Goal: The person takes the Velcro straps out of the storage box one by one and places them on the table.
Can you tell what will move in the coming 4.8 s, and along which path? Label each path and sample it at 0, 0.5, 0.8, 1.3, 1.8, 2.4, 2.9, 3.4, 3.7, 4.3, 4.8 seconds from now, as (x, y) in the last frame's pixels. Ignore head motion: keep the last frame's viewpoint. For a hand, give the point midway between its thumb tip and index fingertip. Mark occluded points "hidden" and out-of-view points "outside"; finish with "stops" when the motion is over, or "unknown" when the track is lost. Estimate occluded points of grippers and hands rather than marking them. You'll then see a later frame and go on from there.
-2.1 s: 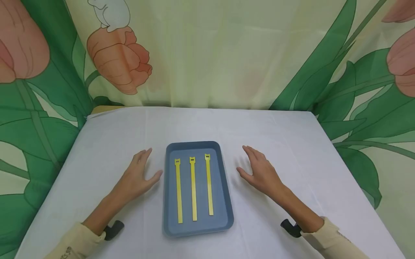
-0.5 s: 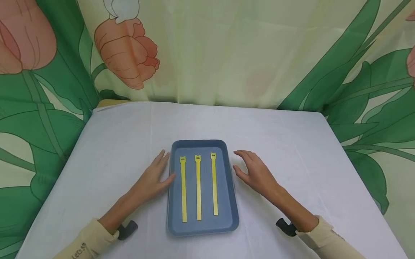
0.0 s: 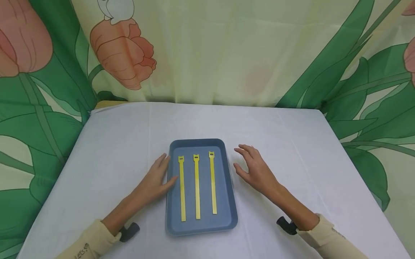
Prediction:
right hand: (237, 158) (235, 158) (235, 158) (227, 163) (222, 165) (214, 168) (211, 171) (208, 171) (207, 172) (201, 173) (199, 174)

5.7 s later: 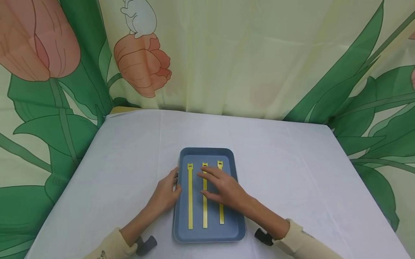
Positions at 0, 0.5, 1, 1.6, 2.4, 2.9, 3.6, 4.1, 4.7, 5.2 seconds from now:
right hand: (201, 185) (198, 186) (196, 188) (192, 187) (186, 192) (187, 197) (191, 198) stops

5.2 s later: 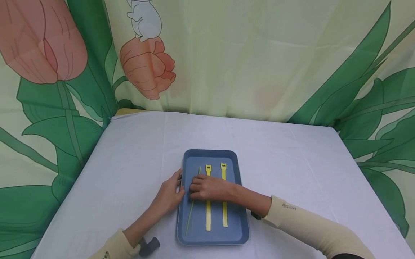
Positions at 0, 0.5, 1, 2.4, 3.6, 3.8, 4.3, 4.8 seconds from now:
yellow Velcro strap: (193, 199) (194, 201) (192, 201) (212, 177) (223, 176) (224, 175) (229, 170) (233, 167)
right hand: (195, 199) (196, 201) (195, 203) (217, 177) (226, 177) (227, 177) (233, 174) (235, 171)

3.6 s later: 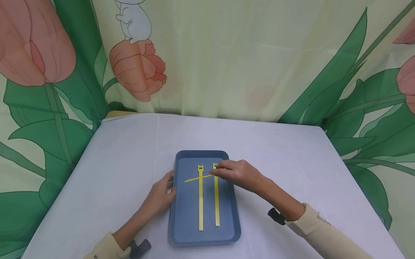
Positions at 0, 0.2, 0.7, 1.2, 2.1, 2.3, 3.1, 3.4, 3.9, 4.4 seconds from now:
yellow Velcro strap: (213, 175) (215, 174) (219, 169) (224, 166) (230, 167) (232, 168) (233, 172) (234, 174) (237, 175) (239, 185)
right hand: (217, 176) (218, 177) (224, 173) (226, 170) (231, 169) (232, 169) (233, 173) (234, 173) (238, 173) (240, 181)

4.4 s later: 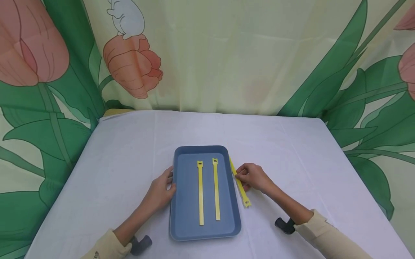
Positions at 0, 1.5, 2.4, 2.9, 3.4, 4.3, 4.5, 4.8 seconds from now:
right hand: (239, 176) (241, 179) (241, 179) (242, 180) (243, 180) (231, 168) (228, 169) (222, 174)

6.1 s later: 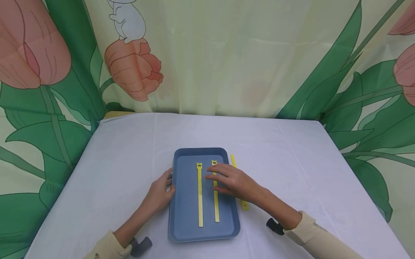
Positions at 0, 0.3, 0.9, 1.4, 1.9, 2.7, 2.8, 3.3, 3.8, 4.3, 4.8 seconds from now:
right hand: (212, 185) (211, 188) (205, 193) (201, 193) (197, 192) (195, 191) (195, 190) (194, 192) (196, 197) (199, 199) (199, 198)

